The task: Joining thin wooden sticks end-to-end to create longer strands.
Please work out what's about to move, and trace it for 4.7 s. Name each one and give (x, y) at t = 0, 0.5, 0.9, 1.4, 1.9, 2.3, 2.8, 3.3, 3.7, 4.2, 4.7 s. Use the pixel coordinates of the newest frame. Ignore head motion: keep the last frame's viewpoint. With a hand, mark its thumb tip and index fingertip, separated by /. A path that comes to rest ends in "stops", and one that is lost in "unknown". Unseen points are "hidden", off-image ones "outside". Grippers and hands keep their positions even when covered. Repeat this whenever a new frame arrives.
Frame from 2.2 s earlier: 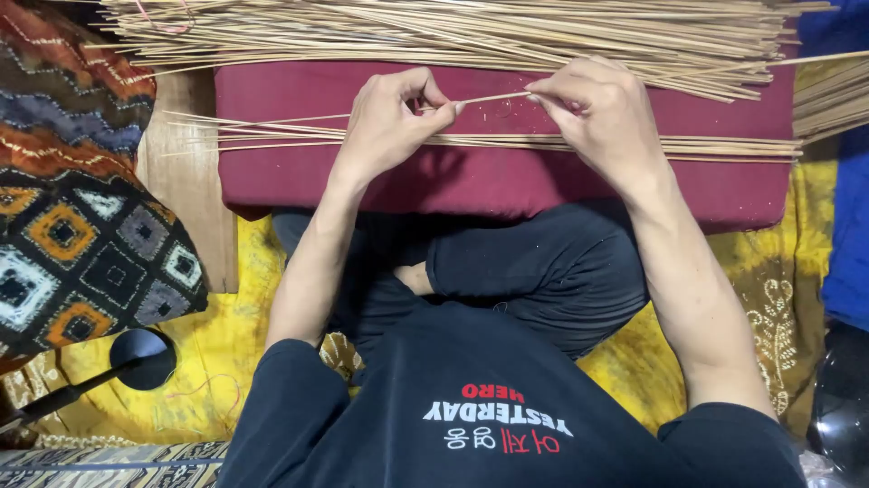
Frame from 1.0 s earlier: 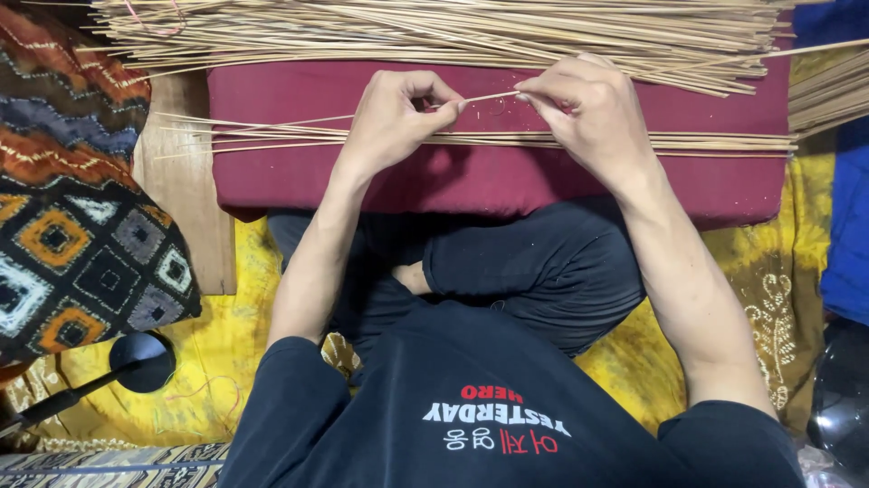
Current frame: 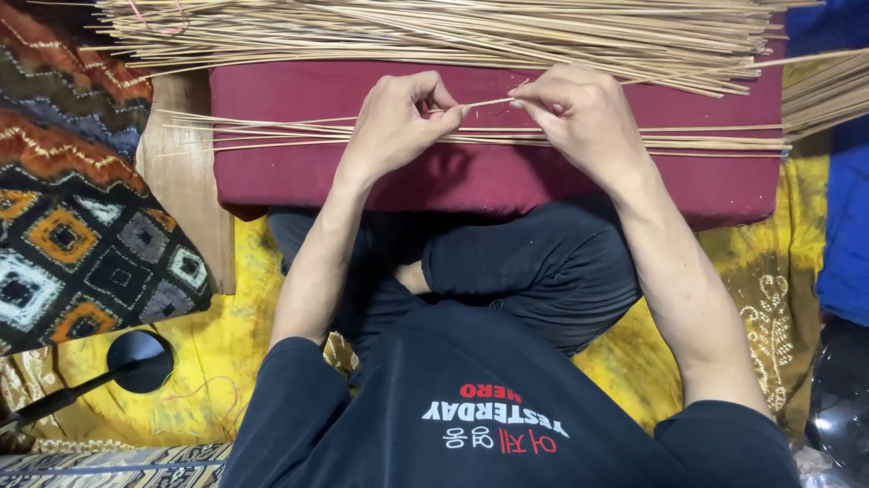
left hand: (461, 113)/(446, 123) (467, 112)/(458, 119) (470, 106)/(469, 113) (467, 106)/(472, 114) (473, 109)/(473, 116) (455, 109)/(477, 106) (454, 114)/(469, 114) (448, 112)/(462, 121) (448, 108)/(466, 105) (480, 109)/(463, 109) (457, 85)/(457, 106)

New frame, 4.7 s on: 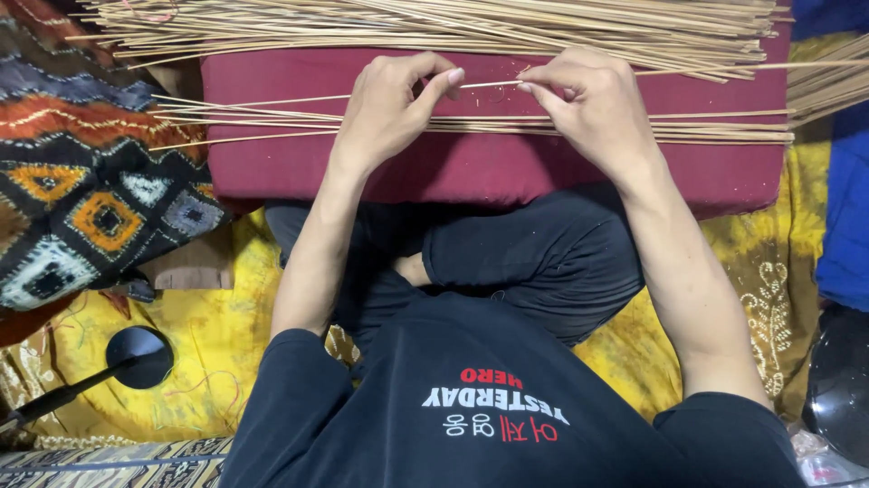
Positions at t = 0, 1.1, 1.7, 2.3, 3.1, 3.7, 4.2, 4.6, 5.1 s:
long thin wooden stick: (509, 83) (510, 84) (505, 86) (494, 95) (503, 87) (503, 88) (500, 88) (499, 89) (505, 82)
left hand: (458, 72)/(457, 94) (469, 95)/(469, 94) (460, 96)/(462, 96) (464, 102)/(464, 101) (454, 98)/(462, 96) (460, 98)/(439, 111) (459, 97)/(442, 110) (468, 97)/(437, 107) (462, 88)/(463, 94)
right hand: (518, 84)/(521, 82) (529, 85)/(516, 81) (529, 87)/(506, 82) (514, 95)/(492, 89) (531, 93)/(508, 82) (514, 89)/(515, 85) (511, 91)/(512, 85) (510, 92)/(512, 84) (515, 82)/(517, 78)

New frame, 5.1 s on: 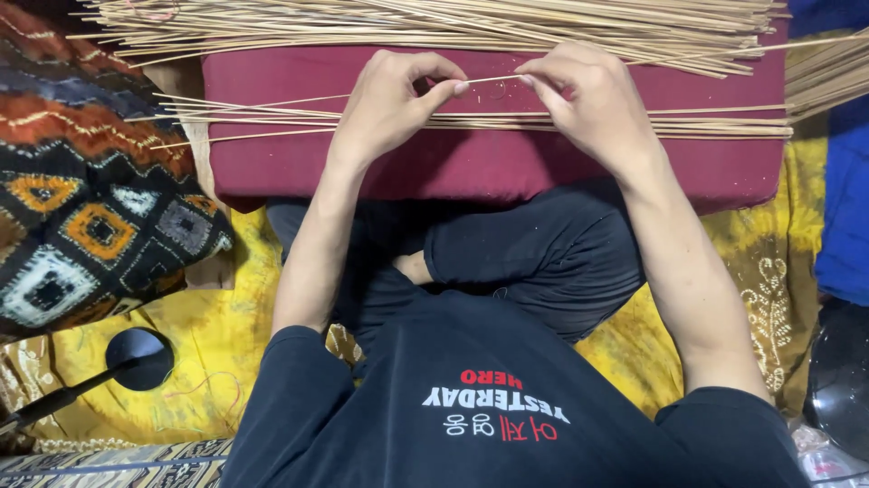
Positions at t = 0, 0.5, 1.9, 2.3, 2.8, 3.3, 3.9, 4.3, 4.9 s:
long thin wooden stick: (508, 77) (501, 82) (501, 74) (505, 74) (504, 78) (501, 80) (502, 80) (501, 80) (497, 93)
left hand: (465, 83)/(466, 90) (476, 92)/(474, 91) (469, 74)/(476, 69) (469, 80)/(465, 79) (478, 81)/(465, 85) (480, 89)/(487, 94) (486, 92)/(487, 82) (484, 91)/(477, 92) (495, 101)/(487, 94)
right hand: (518, 78)/(520, 74) (512, 85)/(510, 80) (514, 78)/(512, 74) (520, 73)/(519, 73) (519, 77)/(516, 75) (514, 79)/(512, 75) (515, 75)/(513, 73) (518, 73)/(515, 77) (506, 85)/(506, 95)

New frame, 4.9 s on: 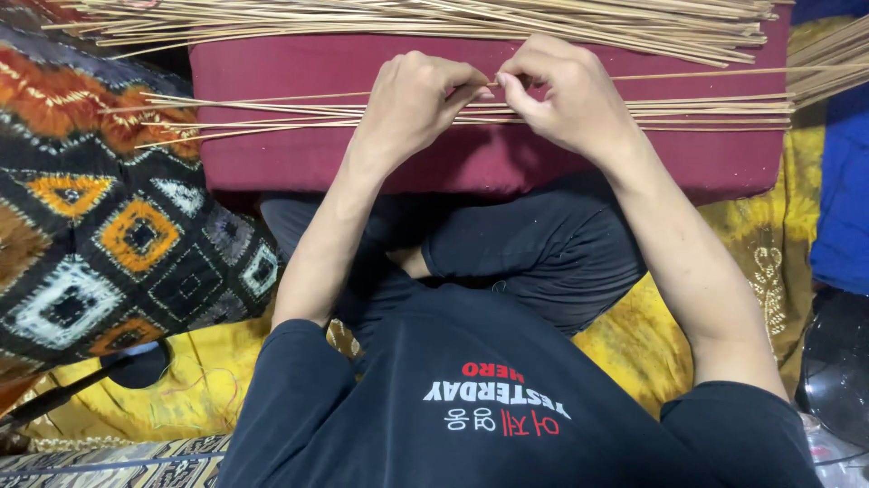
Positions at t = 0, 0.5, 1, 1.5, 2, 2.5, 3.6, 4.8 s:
long thin wooden stick: (496, 84) (492, 85) (492, 88) (499, 77) (493, 81) (491, 75) (494, 70) (495, 63)
left hand: (493, 93)/(485, 85) (485, 94)/(483, 86) (488, 89)/(484, 88) (481, 87)/(475, 83) (464, 86)/(457, 97) (461, 84)/(444, 94) (467, 79)/(441, 85) (470, 66)/(468, 73)
right hand: (505, 76)/(504, 87) (499, 85)/(492, 87) (496, 85)/(489, 92) (511, 75)/(500, 78) (505, 82)/(498, 79) (504, 77)/(501, 70) (506, 71)/(502, 64) (511, 64)/(510, 62)

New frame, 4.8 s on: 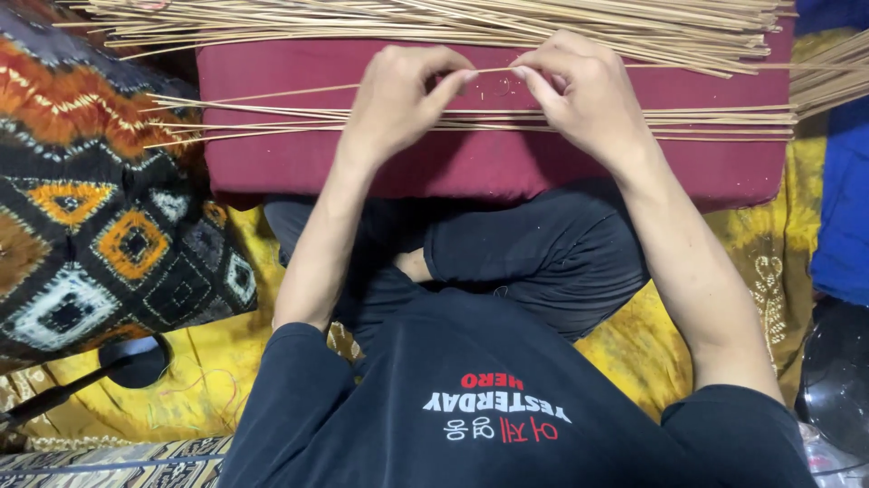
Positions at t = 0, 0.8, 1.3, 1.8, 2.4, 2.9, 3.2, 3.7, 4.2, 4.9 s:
long thin wooden stick: (500, 69) (502, 67) (498, 72) (499, 68) (492, 61) (494, 63) (491, 60) (501, 63) (503, 49) (569, 89)
left hand: (474, 72)/(472, 78) (449, 82)/(450, 95) (444, 80)/(459, 95) (454, 78)/(457, 89) (446, 71)/(448, 70) (467, 71)/(450, 77) (448, 65)/(445, 57) (455, 64)/(449, 78) (410, 54)/(409, 62) (465, 101)/(468, 92)
right hand: (515, 70)/(514, 68) (526, 62)/(533, 66) (522, 69)/(523, 67) (520, 66)/(525, 61) (527, 59)/(527, 60) (529, 60)/(529, 63) (535, 57)/(538, 61) (533, 59)/(533, 63) (550, 47)/(551, 51) (498, 97)/(493, 96)

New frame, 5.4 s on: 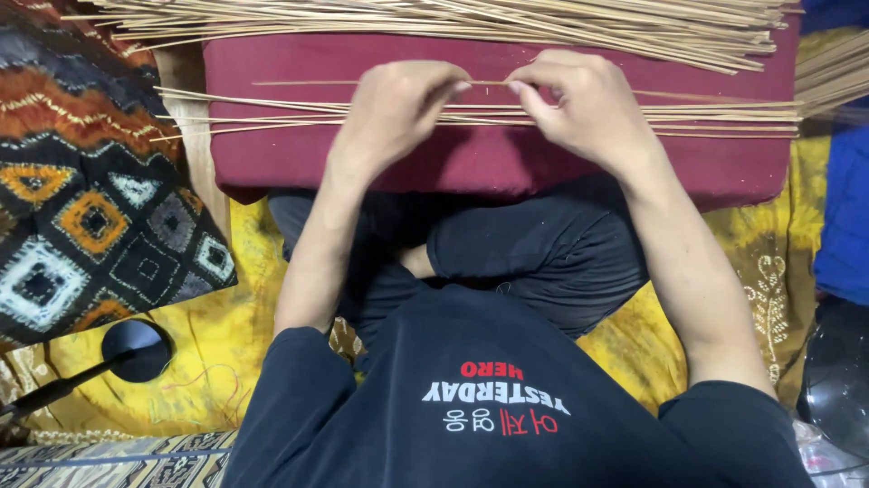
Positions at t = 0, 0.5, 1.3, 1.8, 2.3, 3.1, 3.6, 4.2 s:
long thin wooden stick: (649, 94) (673, 105) (687, 95) (674, 99) (690, 115) (740, 167) (721, 112) (655, 115)
left hand: (467, 86)/(465, 83) (453, 76)/(454, 74) (478, 84)/(478, 82) (455, 87)/(451, 85) (443, 101)/(442, 97) (382, 104)/(387, 23) (453, 81)/(465, 77) (432, 77)/(449, 74)
right hand: (515, 85)/(510, 83) (533, 80)/(527, 81) (517, 85)/(511, 88) (504, 91)/(501, 93) (486, 104)/(479, 101) (490, 94)/(491, 100) (518, 95)/(499, 91) (523, 97)/(506, 97)

